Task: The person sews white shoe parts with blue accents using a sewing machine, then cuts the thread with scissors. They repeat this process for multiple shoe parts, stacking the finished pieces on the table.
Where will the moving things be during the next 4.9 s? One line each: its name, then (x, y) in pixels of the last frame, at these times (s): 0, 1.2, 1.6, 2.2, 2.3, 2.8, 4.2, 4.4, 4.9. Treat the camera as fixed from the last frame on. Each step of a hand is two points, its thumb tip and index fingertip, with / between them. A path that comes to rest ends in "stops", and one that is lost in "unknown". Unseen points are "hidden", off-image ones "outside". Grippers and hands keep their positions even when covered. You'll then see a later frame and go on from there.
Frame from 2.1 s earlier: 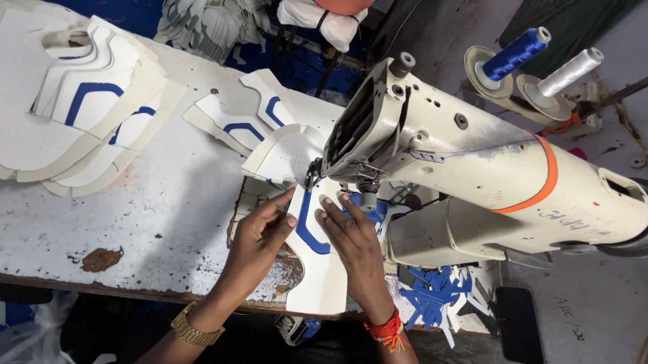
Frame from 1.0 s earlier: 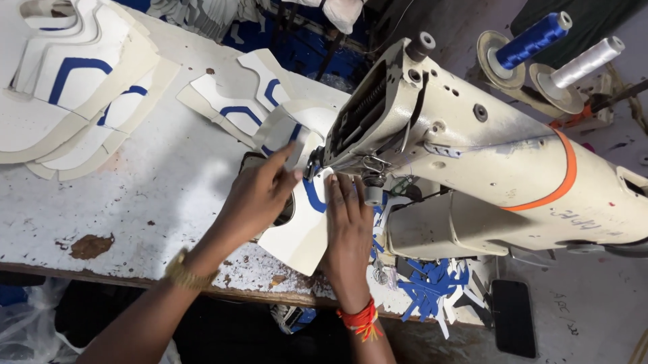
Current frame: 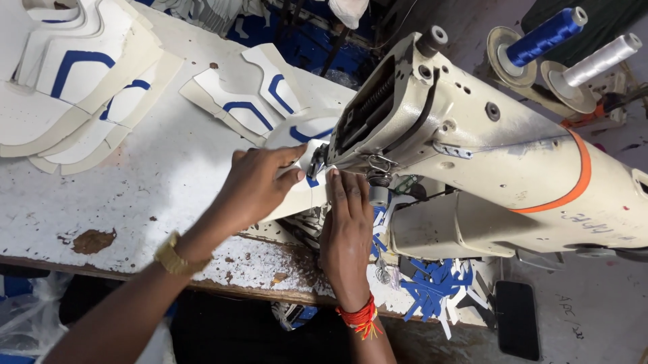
white shoe upper with blue trim: (302, 162) (357, 182) stops
white shoe upper with blue trim: (49, 79) (33, 58) (67, 91) (120, 143) (147, 201) (208, 243) (172, 275) stops
left hand: (305, 174)/(303, 150) (43, 67)/outside unknown
right hand: (336, 207)/(336, 171) (320, 270)/(330, 246) (341, 256)/(348, 234) (364, 203)/(367, 193) (363, 201)/(368, 188) (364, 211)/(363, 196) (191, 254)/(184, 244) (189, 256)/(182, 246) (202, 253)/(193, 246)

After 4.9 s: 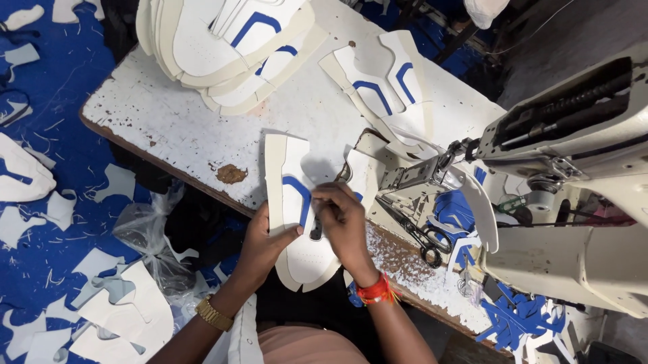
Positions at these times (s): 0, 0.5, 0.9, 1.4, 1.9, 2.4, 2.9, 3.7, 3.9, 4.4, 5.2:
white shoe upper with blue trim: (314, 212) (324, 212) (326, 210) (327, 211) (327, 210) (332, 210) (346, 217) (351, 223) (358, 241) (382, 191) (390, 164)
blue angled accent strip: (305, 195) (328, 198) (331, 197) (333, 198) (333, 197) (341, 204) (359, 211) (370, 220) (386, 235) (411, 192) (420, 165)
left hand: (302, 228)/(294, 207) (321, 233)/(310, 205) (328, 233)/(298, 175) (323, 234)/(291, 171) (325, 235)/(326, 220) (326, 240)/(332, 227) (339, 249)/(348, 225) (336, 251)/(358, 239) (346, 249)/(371, 241) (379, 183)/(400, 187) (389, 148)/(407, 159)
right hand: (321, 204)/(315, 195) (328, 203)/(341, 186) (330, 206)/(335, 193) (331, 206)/(338, 195) (332, 206)/(339, 193) (340, 214)/(336, 194) (355, 211)/(362, 187) (374, 219)/(372, 200) (395, 231)/(396, 211) (426, 197)/(430, 179) (424, 185)/(442, 157)

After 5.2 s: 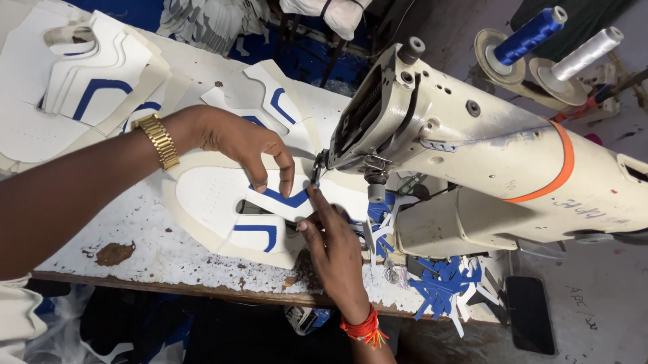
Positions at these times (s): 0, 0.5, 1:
white shoe upper with blue trim: (263, 208) (265, 223) (286, 211)
blue angled accent strip: (294, 201) (302, 195) (304, 179)
left hand: (257, 194)/(282, 197) (274, 208)/(292, 197) (282, 200)/(296, 187)

